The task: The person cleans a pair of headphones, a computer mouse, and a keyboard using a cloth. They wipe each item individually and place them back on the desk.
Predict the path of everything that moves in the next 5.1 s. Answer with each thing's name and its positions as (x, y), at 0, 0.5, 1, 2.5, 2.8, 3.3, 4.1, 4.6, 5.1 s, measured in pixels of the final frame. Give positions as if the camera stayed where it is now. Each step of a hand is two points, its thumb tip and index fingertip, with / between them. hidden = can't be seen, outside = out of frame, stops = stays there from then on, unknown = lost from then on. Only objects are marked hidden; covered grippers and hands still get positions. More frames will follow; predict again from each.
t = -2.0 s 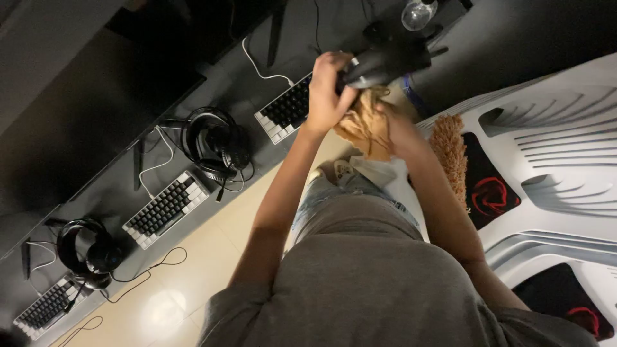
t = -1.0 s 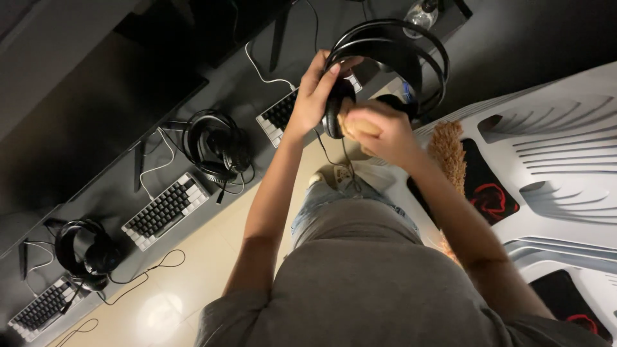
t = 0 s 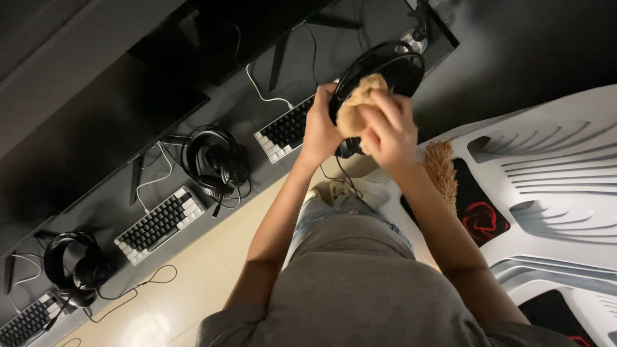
black over-ear headphones: (374, 92) (370, 109) (368, 111) (359, 115) (356, 120) (349, 116) (341, 116) (344, 103) (335, 114)
tan cleaning cloth: (359, 106) (369, 95) (369, 96) (369, 126) (365, 127) (378, 112) (385, 153) (389, 147) (372, 163)
left hand: (361, 115)/(341, 89) (358, 123)/(348, 95) (363, 124)/(351, 96) (362, 140)/(350, 118) (358, 143)/(347, 113) (342, 123)/(332, 103) (302, 105)/(314, 92) (303, 100)/(310, 99) (317, 128)/(317, 107)
right hand: (368, 125)/(363, 108) (377, 110)/(380, 107) (365, 110)/(373, 97) (374, 115)/(375, 118) (367, 121)/(370, 109) (384, 105)/(387, 98) (385, 146)/(379, 133) (387, 132)/(386, 119) (341, 165)/(361, 133)

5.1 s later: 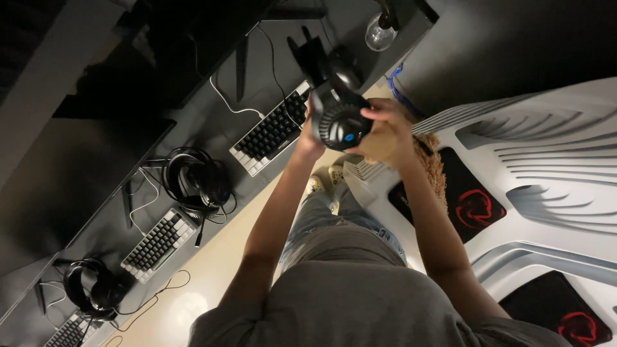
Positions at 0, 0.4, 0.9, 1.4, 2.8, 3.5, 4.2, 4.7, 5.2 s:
black over-ear headphones: (333, 96) (336, 72) (312, 85) (314, 72) (357, 65) stops
tan cleaning cloth: (378, 145) (346, 146) (375, 79) (384, 34) (373, 161) (483, 270) (468, 248) (383, 189) (337, 155)
clear spray bottle with black trigger: (382, 30) (382, 30) (382, 30) (370, 21) (390, 127) (490, 251) (464, 241) (449, 236) (449, 236)
left hand: (319, 111)/(318, 88) (303, 100)/(314, 94) (298, 106)/(293, 99) (295, 91)/(310, 90) (350, 122)/(365, 106) (459, 253)/(474, 229) (450, 242)/(463, 226) (350, 131)/(354, 128) (313, 92)/(298, 78)
right hand: (346, 149)/(362, 113) (348, 134)/(338, 117) (367, 78)/(379, 52) (385, 31)/(397, 25) (382, 147)/(389, 140) (485, 263)/(501, 264) (472, 250)/(505, 254) (396, 180)/(385, 174) (361, 140)/(337, 130)

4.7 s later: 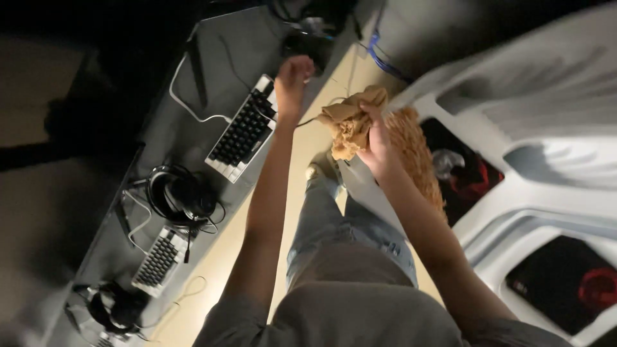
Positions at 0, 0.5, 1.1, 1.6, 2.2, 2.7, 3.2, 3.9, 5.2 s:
tan cleaning cloth: (352, 120) (279, 97) (265, 59) (215, 54) (177, 49) (185, 33) (203, 63) (250, 104) (240, 105)
black wired mouse: (305, 49) (305, 49) (305, 49) (305, 49) (305, 49) (305, 49) (305, 49) hidden (303, 80)
left hand: (303, 66)/(307, 62) (258, 36)/(234, 25) (201, 53)/(202, 49) (182, 80)/(199, 83) (195, 74)/(211, 80) (198, 71)/(206, 66) (180, 62)/(190, 59) (183, 61)/(187, 58) (236, 87)/(268, 74)
right hand: (363, 106)/(351, 103) (299, 69)/(269, 67) (277, 46)/(262, 47) (226, 50)/(218, 42) (156, 39)/(163, 35) (161, 25)/(169, 19) (180, 59)/(193, 57) (239, 101)/(247, 102) (241, 144)/(233, 108)

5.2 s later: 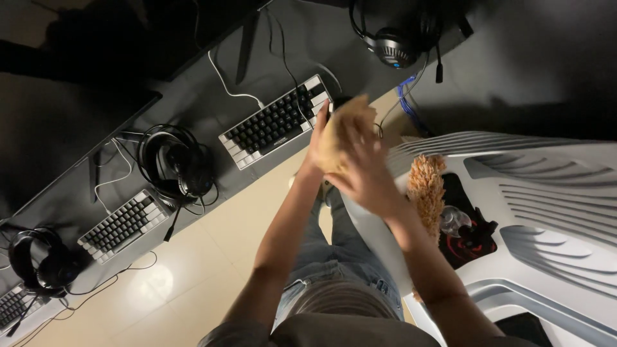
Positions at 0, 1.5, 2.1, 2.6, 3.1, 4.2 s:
tan cleaning cloth: (345, 133) (354, 110) (378, 142) (386, 124) (396, 117) (310, 142)
black wired mouse: (338, 105) hidden (356, 85) (360, 53) (370, 46) outside
left hand: (324, 104)/(361, 108) (322, 112)/(353, 101) (344, 73)/(340, 76) (358, 41)/(340, 32) (372, 45)/(348, 25) (202, 143)/(210, 132)
right hand: (325, 167)/(339, 133) (342, 123)/(347, 97) (378, 142)/(385, 123) (394, 121)/(396, 114) (420, 106)/(386, 88) (315, 130)/(289, 126)

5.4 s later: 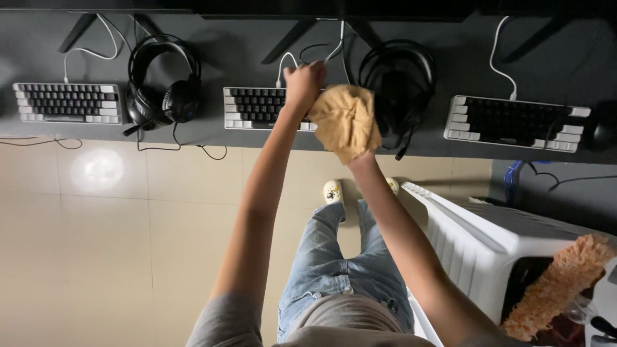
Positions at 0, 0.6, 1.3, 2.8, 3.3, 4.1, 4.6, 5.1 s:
tan cleaning cloth: (345, 121) (296, 67) (306, 41) (278, 69) (295, 91) (284, 104) (263, 94) (281, 109)
black and white keyboard: (280, 109) (280, 109) (280, 109) (280, 109) (280, 109) (280, 109) (282, 112) (251, 133)
left hand: (322, 76)/(322, 81) (290, 81)/(287, 68) (295, 74)/(292, 71) (325, 26)/(319, 24) (302, 42)/(301, 33) (269, 42)/(265, 35) (230, 113)/(213, 104) (209, 143)/(193, 135)
right hand: (370, 113)/(347, 100) (300, 59)/(296, 54) (325, 19)/(319, 13) (281, 71)/(290, 64) (282, 64)/(287, 57) (264, 78)/(267, 75) (258, 87)/(261, 76) (280, 107)/(280, 96)

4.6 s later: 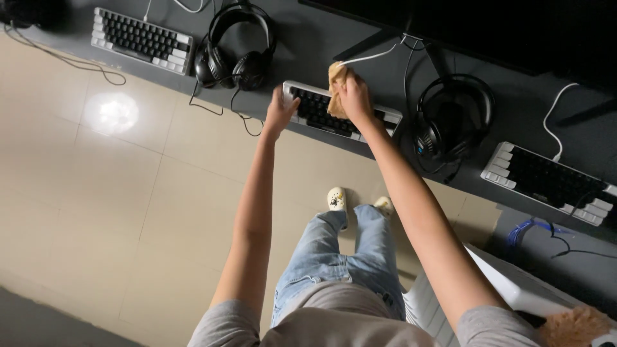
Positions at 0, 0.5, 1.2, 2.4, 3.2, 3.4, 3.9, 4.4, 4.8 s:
tan cleaning cloth: (337, 89) (352, 109) (300, 116) (360, 127) (326, 128) (356, 138) (348, 138) (386, 170) (400, 170)
black and white keyboard: (341, 113) (310, 122) (276, 146) (352, 139) (340, 138) (347, 140) stops
left hand: (296, 95)/(285, 81) (278, 115)/(265, 102) (272, 136)/(252, 124) (337, 106)/(363, 87) (296, 112)/(304, 100) (295, 115)/(306, 105) (295, 114)/(309, 104) (302, 115)/(316, 106) (301, 114)/(316, 107)
right hand: (336, 81)/(343, 72) (352, 107)/(356, 97) (306, 118)/(306, 100) (353, 146)/(372, 115) (313, 142)/(320, 117) (348, 137)/(355, 122) (342, 155)/(348, 132) (423, 170)/(402, 145) (434, 169)/(409, 144)

